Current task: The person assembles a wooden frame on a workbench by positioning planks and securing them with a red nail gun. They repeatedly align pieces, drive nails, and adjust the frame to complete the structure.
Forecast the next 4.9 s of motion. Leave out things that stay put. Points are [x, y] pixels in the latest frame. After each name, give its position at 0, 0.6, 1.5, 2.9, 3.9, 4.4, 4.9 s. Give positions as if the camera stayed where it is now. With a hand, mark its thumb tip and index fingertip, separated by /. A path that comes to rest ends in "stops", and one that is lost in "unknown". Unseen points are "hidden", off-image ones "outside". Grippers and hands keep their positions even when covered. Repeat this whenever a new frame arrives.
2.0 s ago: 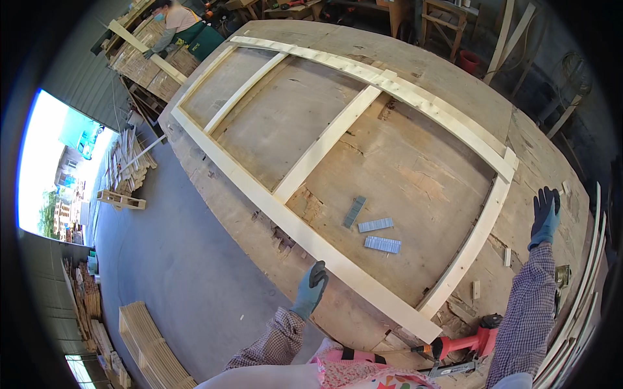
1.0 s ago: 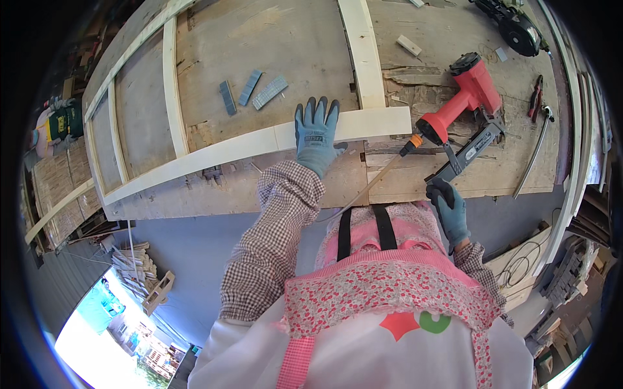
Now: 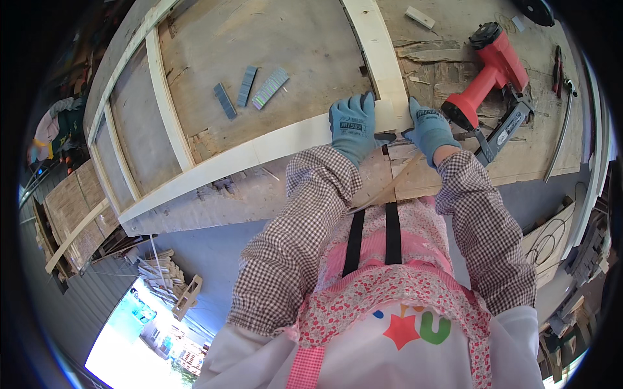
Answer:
long wooden plank: [255, 153] [253, 152] [248, 156] [234, 161] [205, 168] [200, 176] [207, 173]
left hand: [390, 140]/[367, 94] [391, 129]/[374, 98] [390, 130]/[375, 99] [389, 136]/[374, 108] [396, 130]/[385, 102] stops
right hand: [406, 130]/[412, 100] [408, 128]/[410, 104] [406, 133]/[408, 113] [394, 139]/[402, 119] [432, 28]/[427, 1] [424, 22]/[432, 17] [434, 91]/[432, 74]

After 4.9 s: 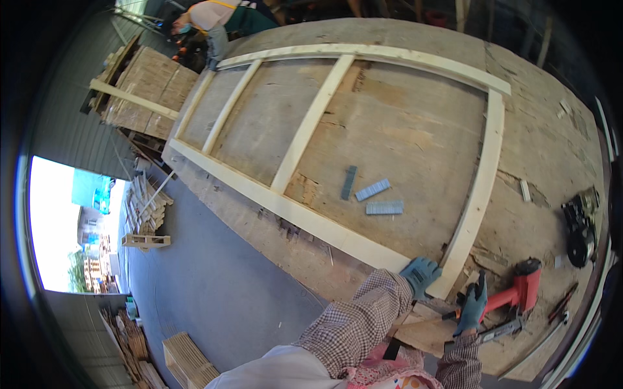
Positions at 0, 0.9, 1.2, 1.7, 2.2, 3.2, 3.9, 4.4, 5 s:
long wooden plank: [292, 211] [352, 243] [356, 244] [356, 245] [351, 242] [330, 229] [352, 240] [354, 242] [361, 249]
small wooden block: [526, 191] [526, 191] [526, 191] [526, 191] [526, 191] [526, 191] [498, 220] [451, 291] [451, 288]
left hand: [430, 295]/[436, 272] [432, 295]/[443, 267] [430, 296]/[448, 273] stops
right hand: [471, 287]/[479, 274] [443, 290]/[449, 286] [444, 291]/[447, 290] [444, 290]/[446, 288] [451, 297]/[460, 284] [471, 277]/[488, 261] [495, 232]/[499, 227] [442, 300]/[445, 296] [438, 297]/[440, 294]

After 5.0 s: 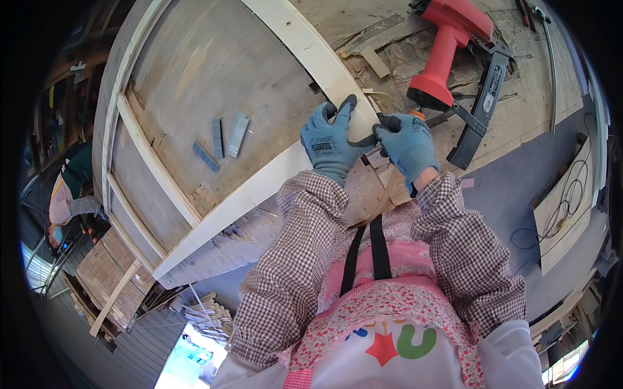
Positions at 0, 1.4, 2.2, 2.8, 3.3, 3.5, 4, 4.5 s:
right hand: [378, 129]/[380, 123] [388, 139]/[381, 119] [373, 123]/[374, 120] [374, 120]/[378, 120] [374, 120]/[376, 111] [373, 122]/[376, 107] [373, 122]/[376, 107] [468, 84]/[471, 67]

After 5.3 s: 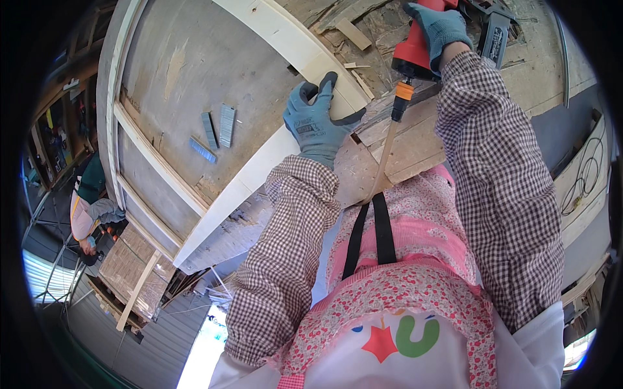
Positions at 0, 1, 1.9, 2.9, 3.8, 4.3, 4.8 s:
red nail gun: [428, 34] [532, 97] [432, 84] [434, 114] [409, 104] [398, 102] [418, 102]
left hand: [356, 112]/[331, 78] [368, 110]/[340, 76] [372, 107]/[347, 73] [372, 107]/[344, 72] [363, 104]/[311, 64] [368, 109]/[314, 63] [360, 117]/[331, 82]
right hand: [407, 5]/[442, 13] [528, 108]/[521, 108] [464, 135]/[462, 128] [463, 166]/[463, 164] [441, 159]/[442, 154] [433, 157]/[439, 163] [442, 171]/[451, 174]

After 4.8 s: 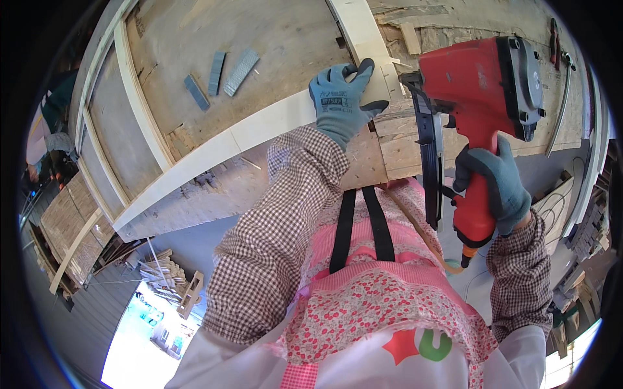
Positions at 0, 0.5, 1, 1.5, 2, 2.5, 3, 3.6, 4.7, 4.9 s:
red nail gun: [472, 109] [474, 107] [469, 104] [461, 97] [462, 130] [468, 124] [455, 118] [559, 136] [492, 166] [494, 164]
long wooden plank: [234, 140] [235, 140] [241, 136] [245, 132] [246, 128] [243, 127] [246, 127] [231, 117] [209, 132] [212, 127]
left hand: [382, 108]/[371, 67] [384, 107]/[372, 67] [389, 105]/[343, 51] [387, 104]/[345, 52] [387, 104]/[348, 50] [388, 103]/[348, 49] [389, 104]/[348, 49] [381, 101]/[354, 47] [388, 100]/[363, 57] [361, 111]/[336, 61]
right hand: [465, 170]/[471, 175] [471, 157]/[471, 156] [465, 157]/[464, 152] [460, 158]/[462, 168] [454, 181]/[453, 192] [459, 172]/[461, 173] [444, 176]/[446, 184] [551, 171]/[553, 159] [480, 196]/[482, 186] [482, 194]/[483, 190]

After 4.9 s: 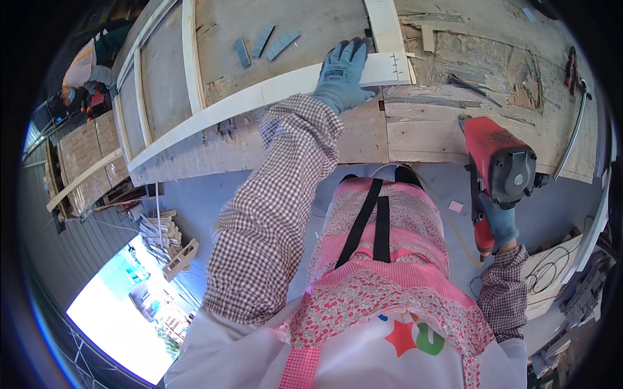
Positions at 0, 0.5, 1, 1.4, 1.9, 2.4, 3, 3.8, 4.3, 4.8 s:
red nail gun: [496, 165] [456, 190] [241, 173] [158, 184] [123, 176] [138, 123] [135, 130] stops
long wooden plank: [248, 99] [253, 66] [253, 66] [253, 66] [253, 66] [253, 66] [138, 163] stops
left hand: [375, 90]/[361, 44] [266, 234]/[259, 225] [243, 260]/[244, 257] [197, 251]/[196, 247] [190, 237]/[192, 236] [146, 197]/[145, 193] [139, 169]/[138, 163] stops
right hand: [482, 195]/[484, 191] [448, 201]/[447, 210] [254, 188]/[260, 184] [165, 191]/[167, 187] [127, 181]/[128, 174] [144, 126]/[137, 118] [136, 155]/[141, 152] [135, 161]/[137, 155] [139, 164]/[136, 153] [139, 164]/[135, 153]

